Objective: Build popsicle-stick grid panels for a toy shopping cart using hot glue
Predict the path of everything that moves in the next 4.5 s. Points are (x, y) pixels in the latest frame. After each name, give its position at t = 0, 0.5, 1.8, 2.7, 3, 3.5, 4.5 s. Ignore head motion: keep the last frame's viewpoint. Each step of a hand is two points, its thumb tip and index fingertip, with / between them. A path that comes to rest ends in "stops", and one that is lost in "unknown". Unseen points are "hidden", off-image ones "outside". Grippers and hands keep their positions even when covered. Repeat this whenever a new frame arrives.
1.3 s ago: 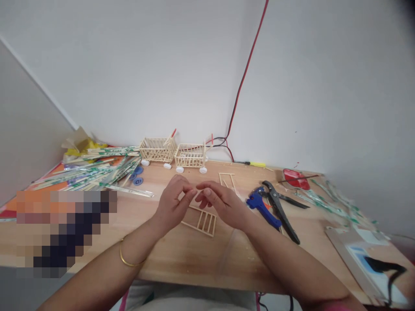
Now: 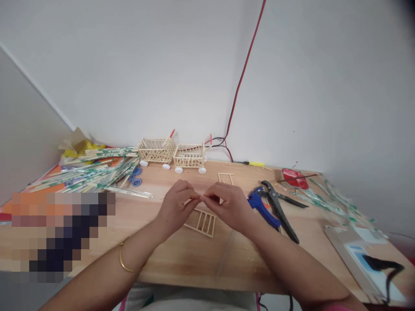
open rectangular stick frame: (226, 180) (226, 180) (226, 180) (232, 172) (238, 180) stops
clear green-printed stick wrapper: hidden hidden (257, 220) (262, 229) (257, 205) stops
left hand: (201, 198)/(201, 200) (205, 205)/(198, 208) (167, 168)/(172, 166) (139, 156)/(148, 159) (134, 153)/(151, 163) (144, 158)/(162, 169) (163, 159)/(168, 162)
right hand: (204, 197)/(205, 204) (200, 198)/(211, 208) (257, 161)/(258, 170) (224, 183)/(225, 188) (207, 191)/(205, 179) (187, 193)/(186, 199) (313, 261)/(307, 252)

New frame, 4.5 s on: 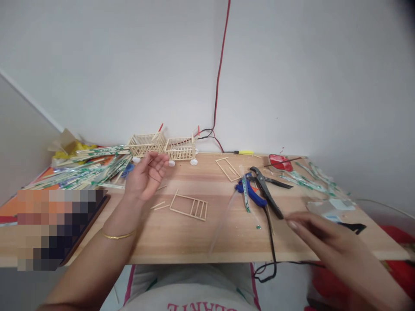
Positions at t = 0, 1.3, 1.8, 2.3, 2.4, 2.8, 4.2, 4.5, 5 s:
short wooden stick: (158, 205) hidden (179, 186) (188, 199) (189, 199) (190, 198) (189, 195) (188, 186) (189, 186)
left hand: (151, 151)/(157, 153) (157, 190)/(155, 195) (180, 192)/(179, 189) (186, 202)/(181, 210) (187, 201)/(181, 209) (188, 200)/(183, 209) (187, 197)/(184, 204) (187, 189)/(185, 193) (194, 189)/(192, 183)
right hand: (287, 227)/(284, 221) (302, 228)/(299, 222) (224, 193)/(221, 193) (208, 198)/(207, 199) (208, 199)/(207, 200) (206, 200)/(204, 200) (204, 201)/(202, 201) (212, 186)/(210, 187) (262, 192)/(274, 174)

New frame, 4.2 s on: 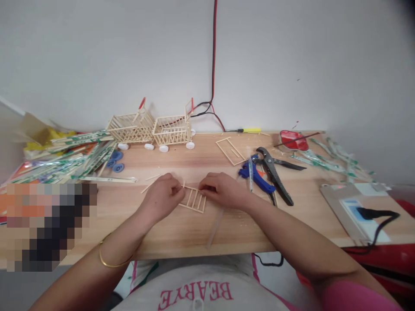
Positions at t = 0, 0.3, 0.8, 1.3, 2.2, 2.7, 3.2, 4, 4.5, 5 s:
black cutting pliers: (272, 168) (272, 168) (272, 167) (291, 162) (208, 181) (209, 180) (212, 179) (203, 171) (225, 152) (208, 175)
short wooden stick: (184, 186) (181, 177) (182, 177) (189, 164) (179, 180) hidden hidden hidden (187, 170) (181, 174)
left hand: (182, 189)/(178, 197) (180, 181)/(179, 185) (187, 181)/(186, 173) (192, 166)/(192, 169) (187, 177)/(195, 175) (188, 177)/(196, 175) (190, 180)/(198, 177) (183, 172)/(190, 173) stops
right hand: (202, 192)/(200, 192) (210, 177)/(207, 176) (269, 178)/(284, 155) (290, 180)/(294, 156) (220, 195)/(213, 176) (221, 194)/(220, 187) (224, 190)/(225, 183) (216, 183)/(215, 174) (224, 174)/(227, 174) (218, 188)/(217, 177)

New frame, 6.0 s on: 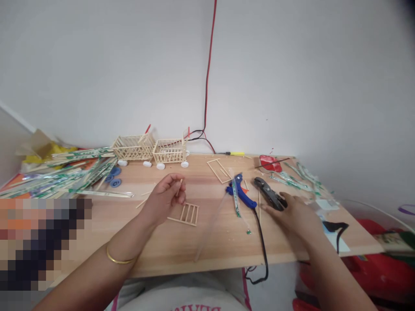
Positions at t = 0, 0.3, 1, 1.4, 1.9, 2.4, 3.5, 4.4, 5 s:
black cutting pliers: (270, 194) (268, 194) (265, 195) (265, 195) (265, 195) (265, 195) (265, 195) (265, 195) (263, 188)
short wooden stick: (180, 186) (182, 185) (183, 192) (180, 201) (180, 208) hidden hidden (187, 201) (188, 187)
left hand: (183, 184)/(184, 179) (186, 187)/(186, 178) (188, 189)/(182, 185) (183, 200)/(179, 201) (186, 196)/(180, 196) (167, 208)/(168, 210) (173, 216)/(169, 218) (184, 207)/(187, 208) (189, 189)/(191, 190)

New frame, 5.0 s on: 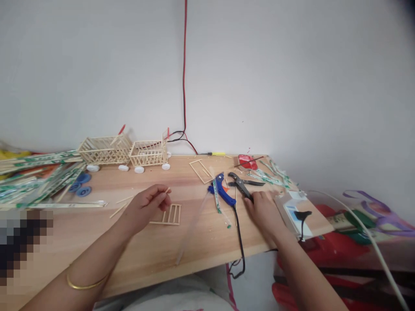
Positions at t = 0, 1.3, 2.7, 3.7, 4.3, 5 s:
black cutting pliers: (242, 186) (188, 185) (189, 191) stops
short wooden stick: (167, 191) (162, 182) hidden (166, 188) hidden hidden
left hand: (168, 193)/(171, 193) (160, 185)/(167, 184) (161, 192)/(169, 189) (165, 188)/(177, 188) (165, 191)/(176, 186) (165, 192)/(177, 186)
right hand: (248, 197)/(252, 199) (200, 197)/(190, 177) (202, 199)/(204, 196) (204, 199)/(203, 190) (199, 199)/(204, 194) (198, 202)/(203, 194)

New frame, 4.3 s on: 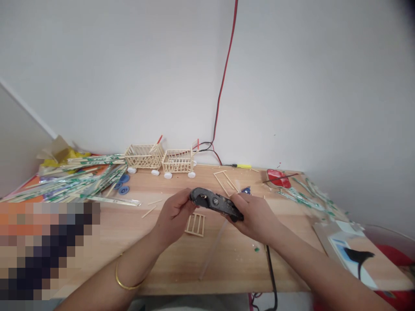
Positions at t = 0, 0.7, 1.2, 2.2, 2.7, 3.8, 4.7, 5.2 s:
black cutting pliers: (217, 202) (217, 204) (216, 201) (215, 204) (216, 205) (228, 197) (219, 207) (219, 208)
short wooden stick: hidden hidden (196, 195) hidden hidden (197, 200) (201, 202) (202, 202)
left hand: (198, 200)/(207, 196) (198, 201)/(208, 196) (195, 199)/(200, 203) (193, 199)/(201, 200) (190, 200)/(199, 198) (192, 203)/(201, 201) (200, 203)/(208, 203) (201, 205)/(209, 204)
right hand: (227, 213)/(232, 208) (227, 215)/(232, 208) (224, 214)/(228, 203) (226, 217)/(234, 212) (228, 218)/(235, 214) (230, 215)/(237, 211) (228, 222)/(235, 216) (229, 221)/(236, 215)

